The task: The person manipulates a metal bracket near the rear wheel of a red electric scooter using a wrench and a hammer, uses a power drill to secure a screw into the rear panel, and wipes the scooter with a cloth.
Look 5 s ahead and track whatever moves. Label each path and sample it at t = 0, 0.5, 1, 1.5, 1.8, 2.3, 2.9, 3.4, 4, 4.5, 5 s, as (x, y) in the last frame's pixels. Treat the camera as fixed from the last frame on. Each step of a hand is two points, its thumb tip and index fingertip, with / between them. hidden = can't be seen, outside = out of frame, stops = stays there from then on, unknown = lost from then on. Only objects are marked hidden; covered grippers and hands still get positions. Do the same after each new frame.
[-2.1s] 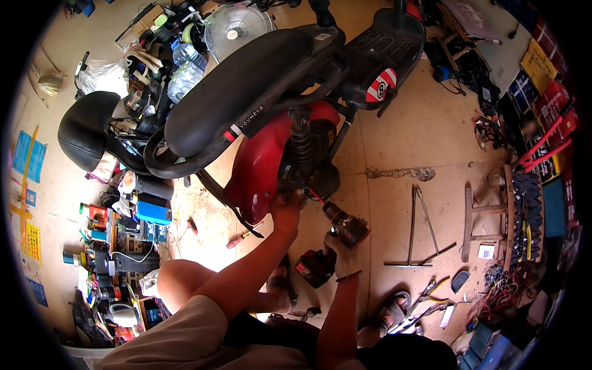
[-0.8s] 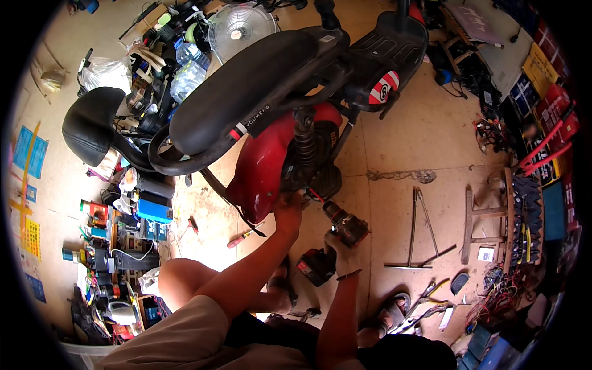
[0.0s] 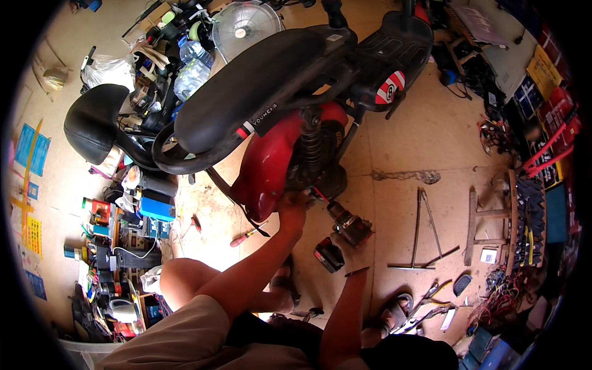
black and red cordless drill: (347, 233) (369, 243) (369, 270) (367, 281) (365, 300) stops
left hand: (304, 191)/(303, 194) (305, 197)/(307, 196) (291, 210)/(294, 203) (91, 67)/(102, 64) (134, 67)/(137, 65) (133, 61)/(136, 56) (129, 60)/(132, 61) (125, 65)/(125, 75) (120, 62)/(126, 69) (114, 61)/(125, 66) (113, 62)/(124, 68)
right hand: (333, 236)/(343, 227) (359, 239)/(364, 232) (374, 254)/(370, 258) (364, 253)/(372, 254) (319, 220)/(320, 211) (295, 172)/(296, 164) (291, 175)/(291, 166) (300, 181)/(297, 181) (279, 227)/(282, 204) (277, 221)/(284, 199) (289, 200)/(285, 187)

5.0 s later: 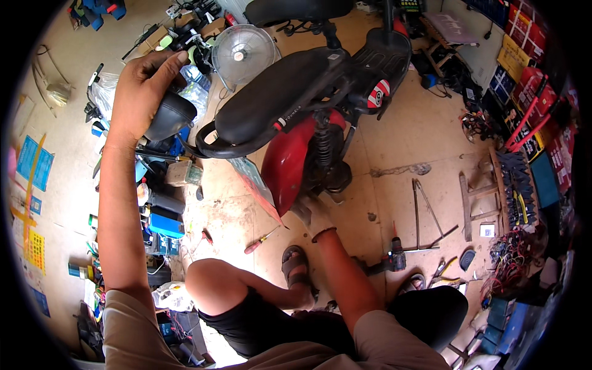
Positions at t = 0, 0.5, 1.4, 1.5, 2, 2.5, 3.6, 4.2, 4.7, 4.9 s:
left hand: (185, 57)/(184, 67) (186, 53)/(186, 65) (185, 52)/(187, 63) (184, 52)/(187, 63) (186, 51)/(186, 61) (186, 50)/(186, 63) (185, 50)/(185, 65) (192, 56)/(189, 72) (199, 64)/(192, 71) (200, 66)/(193, 71)
right hand: (305, 196)/(299, 186) (304, 183)/(297, 180) (303, 172)/(299, 165) (304, 173)/(299, 166) (304, 172)/(297, 167) (304, 170)/(298, 167) (301, 176)/(297, 178) (317, 173)/(312, 169) (322, 183)/(316, 189) (311, 188)/(307, 194)

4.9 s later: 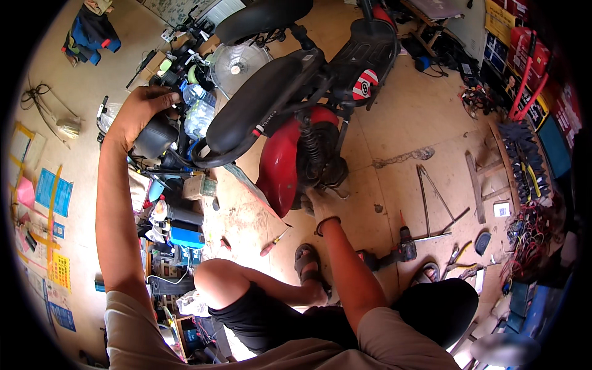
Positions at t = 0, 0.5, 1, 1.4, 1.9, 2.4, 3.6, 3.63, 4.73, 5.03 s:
right hand: (308, 187)/(305, 192) (300, 190)/(297, 189) (296, 175)/(294, 167) (295, 175)/(291, 170) (295, 173)/(291, 173) (296, 172)/(291, 170) (298, 169)/(293, 169) stops

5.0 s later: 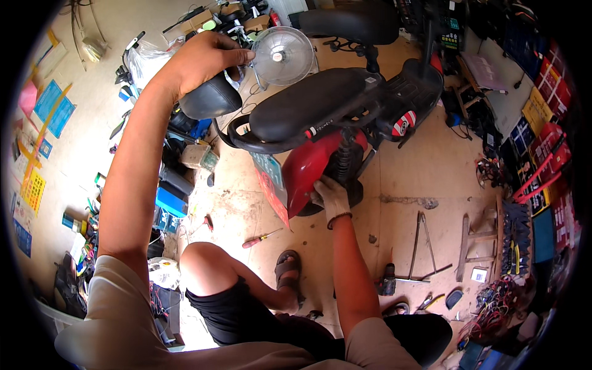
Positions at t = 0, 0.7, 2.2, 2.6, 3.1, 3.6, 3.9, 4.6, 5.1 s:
left hand: (252, 57)/(242, 63) (249, 58)/(240, 62) (233, 58)/(229, 61) (293, 232)/(303, 224) (289, 244)/(298, 229) (289, 243)/(297, 227) (290, 245)/(298, 228) (284, 252)/(294, 234) (280, 306)/(293, 291)
right hand: (318, 182)/(315, 176) (330, 184)/(327, 181) (370, 201)/(372, 201) (441, 235)/(446, 230) (435, 262)/(436, 261) (424, 264)/(427, 259) (424, 263)/(427, 258) (419, 268)/(422, 263) (387, 302)/(387, 298)

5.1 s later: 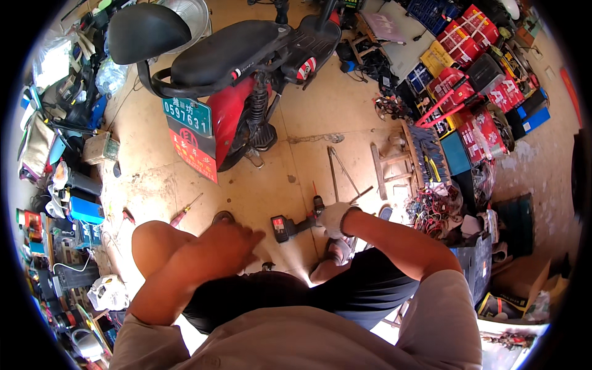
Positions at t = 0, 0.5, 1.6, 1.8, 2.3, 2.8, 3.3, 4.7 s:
black and red cordless drill: (300, 225) (302, 225) (407, 227) (404, 226) (403, 226) (409, 219) stops
left hand: (248, 259)/(253, 238) (256, 260)/(256, 242) (253, 248)/(253, 232) (265, 251)/(263, 239) (261, 253)/(260, 235) (252, 251)/(248, 234) (260, 249)/(257, 231) (282, 168)/(284, 174)
right hand: (332, 227)/(330, 225) (297, 226)/(298, 226) (415, 219)/(409, 220) (418, 220)/(412, 220) (421, 217)/(419, 219) (421, 218)/(437, 220) (434, 166)/(427, 167) (304, 183)/(279, 181)

